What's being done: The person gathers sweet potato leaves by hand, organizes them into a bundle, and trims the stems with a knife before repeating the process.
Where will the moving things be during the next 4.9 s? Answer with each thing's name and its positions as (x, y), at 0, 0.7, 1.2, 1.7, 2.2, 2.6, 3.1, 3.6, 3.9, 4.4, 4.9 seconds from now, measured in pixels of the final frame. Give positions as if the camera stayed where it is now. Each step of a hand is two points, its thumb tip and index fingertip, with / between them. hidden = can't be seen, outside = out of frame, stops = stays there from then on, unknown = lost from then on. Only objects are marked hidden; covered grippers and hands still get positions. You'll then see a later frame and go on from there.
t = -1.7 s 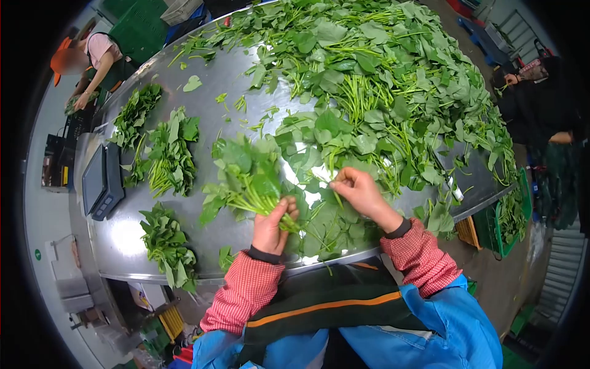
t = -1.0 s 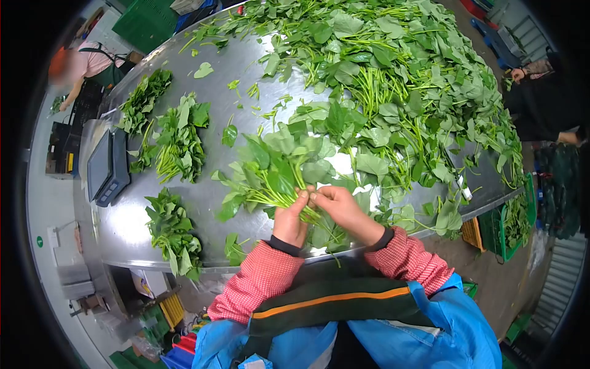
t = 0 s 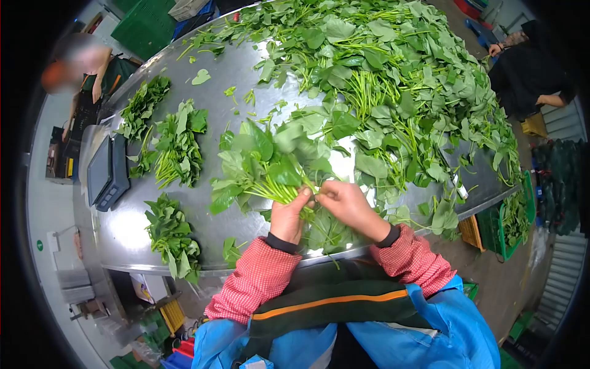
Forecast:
bundle of sweet potato leaves: (263, 173) (252, 187) (265, 171) (263, 182) (255, 180) (255, 185) (267, 171) (296, 174) (301, 156) (288, 169) (237, 171)
left hand: (305, 191)/(302, 187) (275, 196)/(276, 190) (301, 185)/(298, 181) (297, 197)/(293, 192) (296, 196)/(293, 187) (287, 198)/(285, 192) (302, 191)/(300, 183) (318, 200)/(320, 195) (329, 180)/(328, 175) (327, 187)/(324, 182) (273, 185)/(273, 184)
right hand: (320, 197)/(323, 196) (339, 178)/(347, 174) (314, 189)/(315, 187) (350, 163)/(351, 155) (313, 192)/(302, 167) (332, 181)/(330, 169) (318, 181)/(320, 184) (412, 144)/(418, 144) (402, 141)/(407, 141) (353, 178)/(353, 178) (340, 210)/(345, 209)

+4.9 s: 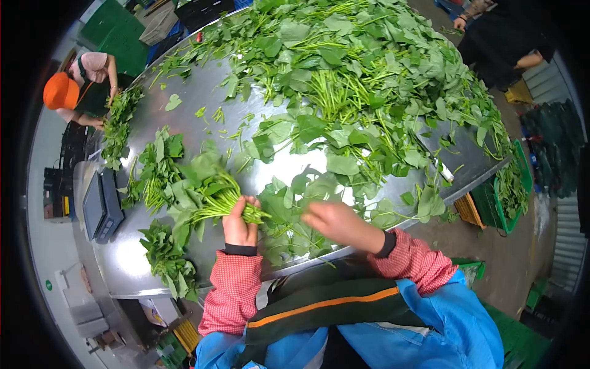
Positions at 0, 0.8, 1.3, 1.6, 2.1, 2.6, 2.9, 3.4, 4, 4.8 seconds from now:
bundle of sweet potato leaves: (210, 192) (241, 161) (261, 164) (237, 175) (206, 174) (229, 175) (231, 172) (238, 171) (237, 168) (236, 179)
left hand: (246, 199)/(246, 199) (278, 176)/(277, 170) (288, 172)/(288, 174) (255, 175)/(257, 175) (221, 175)/(225, 176) (246, 176)/(247, 177) (252, 174)/(254, 175) (258, 174)/(258, 175) (258, 174)/(259, 174) (242, 199)/(252, 192)
right hand: (310, 216)/(316, 213) (363, 142)/(370, 139) (314, 184)/(324, 182) (320, 179)/(328, 171) (327, 190)/(339, 183) (307, 180)/(306, 186) (332, 156)/(328, 162) (310, 190)/(318, 193) (325, 179)/(325, 177) (296, 189)/(304, 179)

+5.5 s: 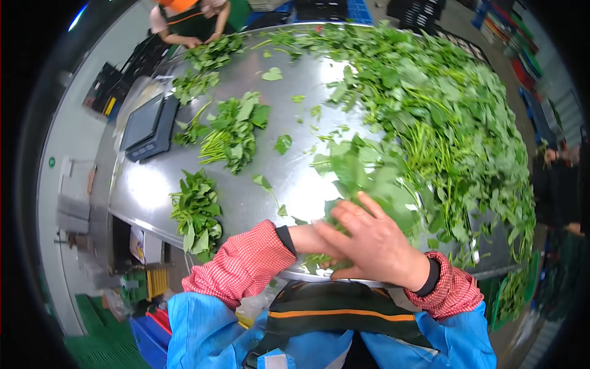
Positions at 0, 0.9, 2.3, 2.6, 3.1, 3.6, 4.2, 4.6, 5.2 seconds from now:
bundle of sweet potato leaves: (364, 189) (266, 77) (279, 89) stops
white-handled knife: (474, 244) hidden (477, 238) (485, 238) (523, 277) (472, 245) (463, 248) (456, 250) (456, 250)
heap of loose leaf scraps: (355, 246) (355, 246) (387, 258) (443, 260) (528, 233) (527, 236) hidden hidden hidden
left hand: (344, 251)/(349, 248) (302, 194)/(291, 168) (364, 271)/(376, 230) (423, 273)/(443, 238) (529, 230)/(529, 207) (458, 255)/(458, 248) (394, 235)/(394, 228) (404, 224)/(402, 216) (395, 232)/(394, 224)
right hand: (339, 272)/(323, 226) (258, 81)/(251, 57) (476, 247)/(479, 245) (491, 248)/(494, 244) (526, 275)/(530, 271) (479, 252)/(483, 246) (431, 103)/(433, 96) (436, 100)/(441, 99) (443, 83)/(441, 81)

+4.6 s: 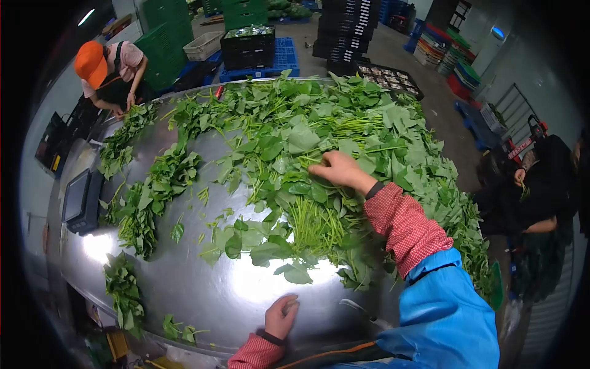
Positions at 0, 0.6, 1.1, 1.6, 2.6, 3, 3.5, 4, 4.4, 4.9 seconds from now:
left hand: (295, 306)/(293, 298) (288, 314)/(287, 305) (298, 312)/(295, 304) (301, 314)/(300, 306) (300, 311)/(299, 305) (299, 311)/(298, 305) (309, 310)/(307, 304) (380, 278)/(379, 269) (366, 258)/(361, 242) (357, 229)/(340, 204)
right hand: (314, 170)/(327, 164) (327, 144)/(328, 141) (377, 135)/(381, 125) (304, 165)/(311, 158) (374, 212)/(377, 204) (367, 238)/(364, 218) (397, 225)/(402, 209) (401, 230)/(409, 210) (378, 227)/(366, 210) (384, 234)/(372, 220)

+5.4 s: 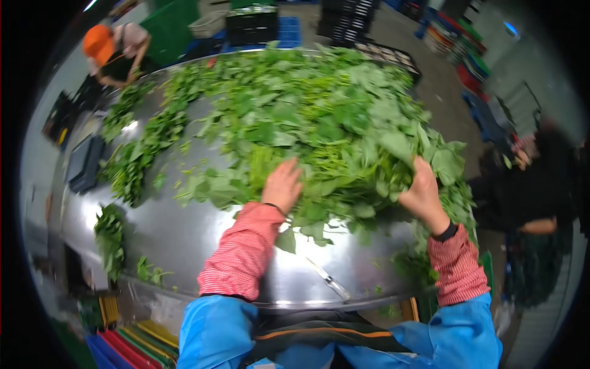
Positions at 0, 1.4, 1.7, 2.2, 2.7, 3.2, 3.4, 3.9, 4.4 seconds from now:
white-handled knife: (328, 280) hidden (331, 282) (326, 267) (319, 289) (274, 260) (291, 260) (333, 260) (375, 255)
large bunch of leafy stems: hidden (288, 257) (240, 256) (245, 269) (246, 278) (260, 285) (262, 287) (228, 237) (270, 233)
left hand: (299, 184)/(298, 170) (292, 268)/(300, 238) (233, 264)/(244, 245) (235, 275)/(246, 261) (241, 276)/(253, 269) (265, 285)/(276, 275) (269, 294)/(281, 277) (263, 270)/(267, 247) (231, 274)/(250, 256)
right hand: (399, 187)/(404, 162) (274, 267)/(296, 241) (317, 273)/(329, 264) (329, 279)/(331, 275) (307, 289)/(305, 279) (289, 282)/(292, 277) (309, 274)/(311, 271) (334, 270)/(336, 269) (368, 269)/(380, 257)

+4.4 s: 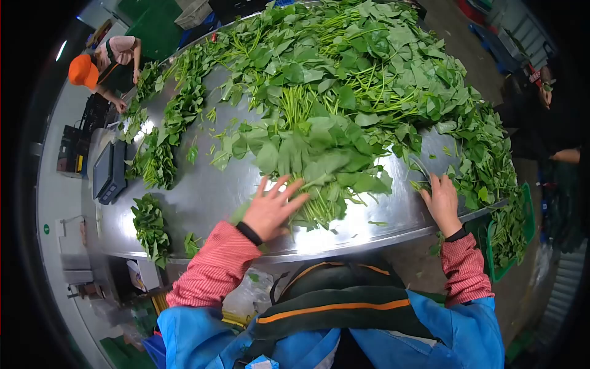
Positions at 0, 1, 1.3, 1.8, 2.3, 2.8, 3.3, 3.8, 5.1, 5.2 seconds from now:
small bunch of leafy sprigs: hidden (231, 200) (234, 199) (224, 205) (207, 191) (180, 194) (183, 193) (186, 198) (165, 185) (192, 189)
left hand: (287, 216)/(305, 190) (239, 202)/(240, 196) (237, 210)/(238, 200) (246, 204)/(251, 201) (211, 199)/(213, 194) (185, 200)/(184, 196) (190, 198)/(189, 195) (191, 200)/(190, 197) (182, 199)/(183, 190) (196, 200)/(201, 195)
right hand: (423, 190)/(432, 176) (279, 211)/(286, 207) (274, 212)/(281, 211) (245, 226)/(245, 223) (244, 213)/(248, 211) (239, 222)/(253, 224) (237, 206)/(244, 207) (243, 196)/(244, 204) (232, 220)/(245, 230) (230, 239)/(247, 242)

